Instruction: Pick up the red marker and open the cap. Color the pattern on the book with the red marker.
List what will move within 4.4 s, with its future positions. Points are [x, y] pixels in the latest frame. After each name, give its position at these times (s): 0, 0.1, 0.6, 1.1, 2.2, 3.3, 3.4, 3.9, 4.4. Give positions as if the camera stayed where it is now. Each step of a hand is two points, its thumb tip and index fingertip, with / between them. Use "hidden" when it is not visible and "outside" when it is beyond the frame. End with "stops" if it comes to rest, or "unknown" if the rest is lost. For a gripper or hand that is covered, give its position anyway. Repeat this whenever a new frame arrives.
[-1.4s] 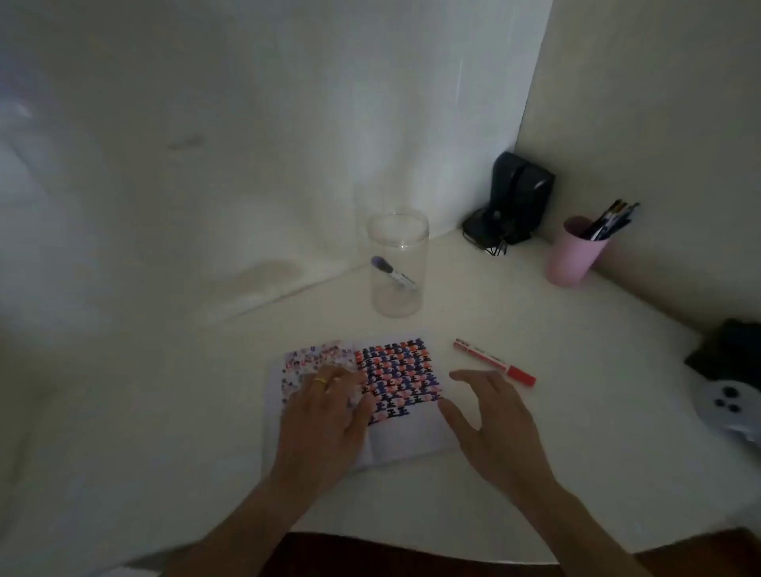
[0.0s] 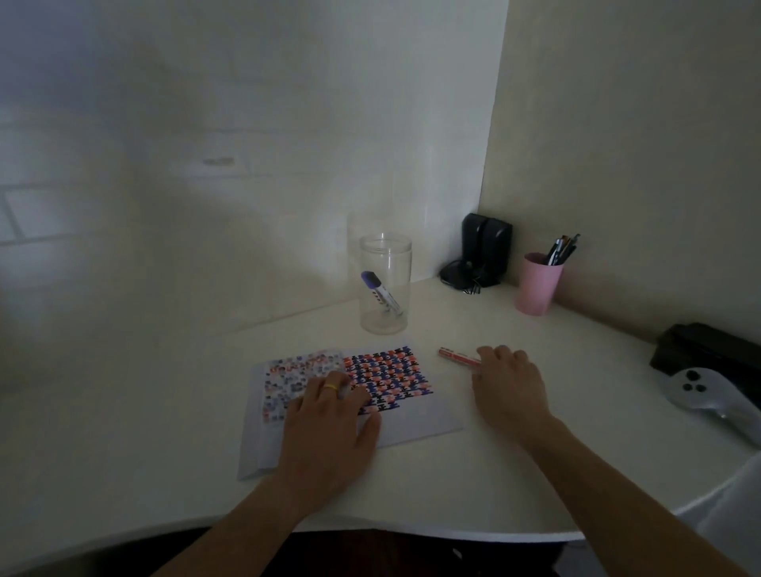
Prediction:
red whiteboard marker: [471, 360] [465, 362] [383, 338] [395, 327] [431, 327] [428, 375] stops
red marker cap: hidden hidden [383, 361] [369, 341] [363, 368] stops
left hand: [374, 411]/[364, 402] [376, 409]/[364, 397] [356, 352]/[363, 352] [382, 355]/[377, 349] [374, 377]/[375, 371] stops
right hand: [485, 369]/[484, 355] [487, 369]/[482, 364] [380, 345]/[373, 344] [384, 335]/[384, 339] [415, 335]/[411, 334] [413, 390]/[415, 389] stops

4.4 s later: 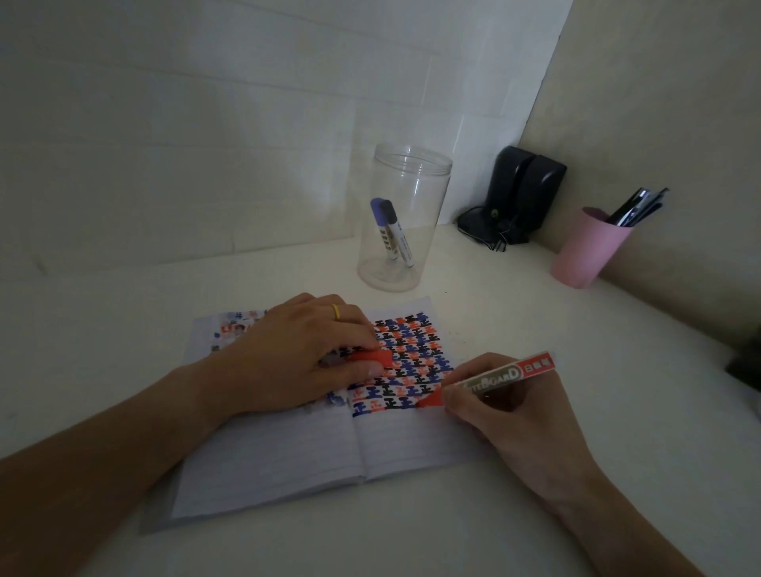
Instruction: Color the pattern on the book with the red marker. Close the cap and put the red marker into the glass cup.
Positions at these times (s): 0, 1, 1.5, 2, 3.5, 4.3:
red whiteboard marker: [486, 382] [466, 297] [455, 295] [418, 307] [430, 303] [427, 163]
red marker cap: [371, 358] [372, 353] [353, 313] [357, 313] [399, 320] [414, 201]
left hand: [384, 363]/[385, 351] [385, 359]/[385, 344] [367, 319]/[361, 306] [370, 319]/[367, 302] [379, 282]/[369, 295] [339, 278]/[334, 278]
right hand: [444, 394]/[444, 392] [436, 296]/[435, 291] [453, 293]/[437, 288] [429, 302]/[420, 297] [448, 270]/[470, 238] [429, 124]/[446, 102]

